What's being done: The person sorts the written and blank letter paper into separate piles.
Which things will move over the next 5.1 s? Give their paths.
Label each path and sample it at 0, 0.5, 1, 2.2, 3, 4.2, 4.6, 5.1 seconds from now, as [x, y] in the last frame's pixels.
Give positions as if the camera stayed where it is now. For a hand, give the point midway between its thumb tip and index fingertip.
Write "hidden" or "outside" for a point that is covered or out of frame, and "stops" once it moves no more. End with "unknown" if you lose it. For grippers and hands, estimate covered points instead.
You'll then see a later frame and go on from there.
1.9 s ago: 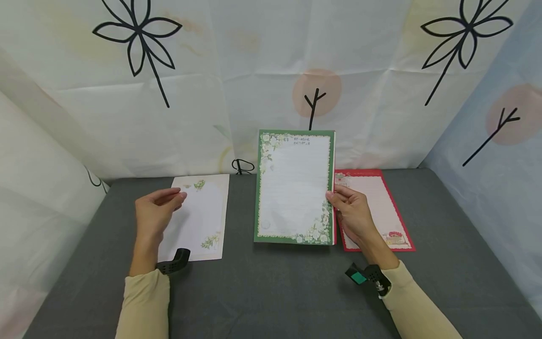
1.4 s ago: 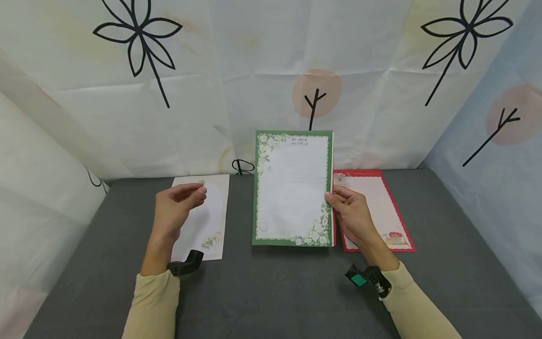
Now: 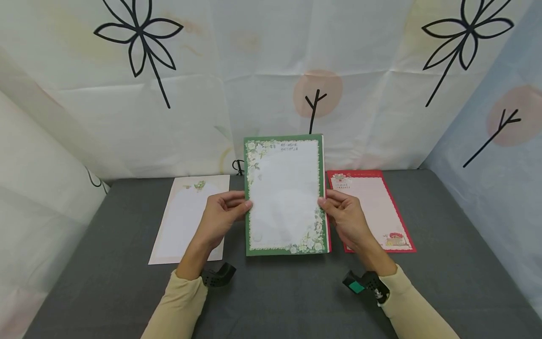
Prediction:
stack of letter paper: [286, 195] [284, 195] [283, 193] [283, 194] [284, 198] [279, 197] [273, 194] [268, 191]
green-bordered written sheet: [285, 195] [283, 195] [281, 193] [286, 193] [286, 197] [295, 196] [309, 190] [328, 187]
pale blank floral sheet: hidden hidden hidden hidden hidden [281, 197] [276, 193] [271, 190]
left hand: [247, 200] [248, 201] [246, 200] [249, 200] [249, 201] [245, 199] [240, 198] [234, 195]
right hand: [321, 197] [317, 197] [318, 199] [320, 200] [320, 202] [327, 200] [341, 196] [359, 194]

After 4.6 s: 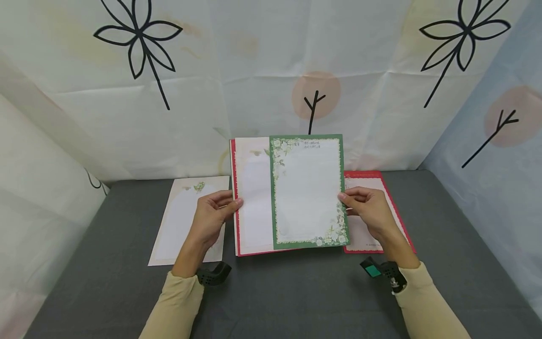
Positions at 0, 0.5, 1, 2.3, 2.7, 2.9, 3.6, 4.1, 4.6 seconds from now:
green-bordered written sheet: [308, 191] [328, 188] [344, 187] [364, 200] [368, 204] [368, 206] [364, 211] stops
right hand: [340, 196] [358, 194] [373, 194] [394, 202] [398, 202] [398, 203] [399, 198] [382, 196] [352, 200]

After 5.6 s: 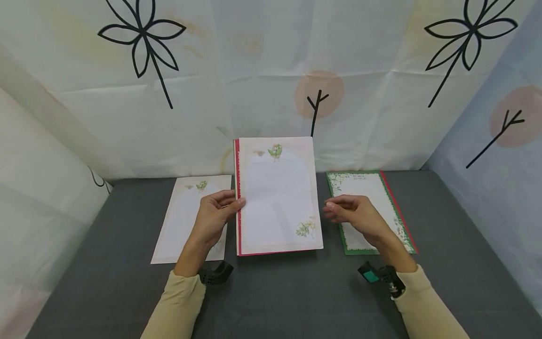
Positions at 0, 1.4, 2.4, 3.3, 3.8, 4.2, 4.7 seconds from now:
stack of letter paper: [277, 195] [287, 198] [286, 197] [287, 196] [289, 196] stops

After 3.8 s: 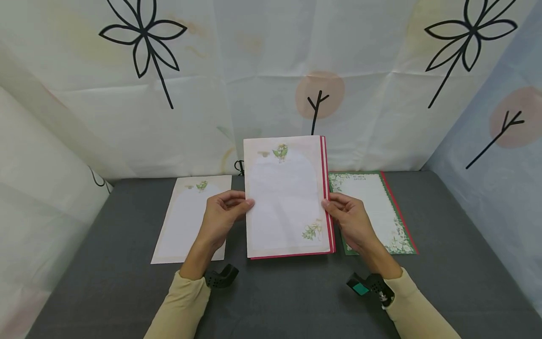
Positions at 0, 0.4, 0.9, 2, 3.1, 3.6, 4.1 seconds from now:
stack of letter paper: [289, 196] [289, 196] [292, 193] [299, 188] stops
pale blank floral sheet: [285, 196] [281, 196] [271, 193] [234, 188] [206, 197] [198, 206] [195, 213]
left hand: [249, 201] [247, 201] [235, 197] [199, 194] [170, 198] [164, 205] [160, 212]

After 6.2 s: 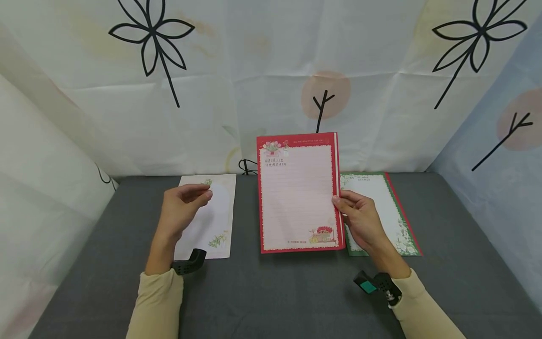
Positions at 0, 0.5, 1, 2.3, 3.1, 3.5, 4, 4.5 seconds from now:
left hand: [208, 192] [233, 196] [250, 200] [261, 206] stops

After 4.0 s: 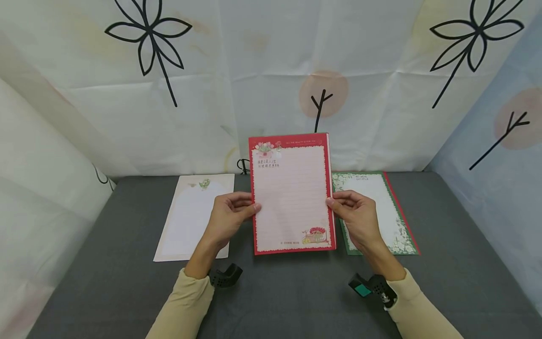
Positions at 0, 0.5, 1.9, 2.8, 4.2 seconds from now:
stack of letter paper: [292, 193] [292, 193] [289, 192] [279, 187] [269, 181]
red-bordered written sheet: [290, 193] [292, 193] [299, 190] [309, 190] [355, 195]
left hand: [257, 204] [258, 203] [254, 199] [245, 195] [233, 191]
right hand: [329, 200] [329, 200] [331, 199] [339, 196] [386, 196]

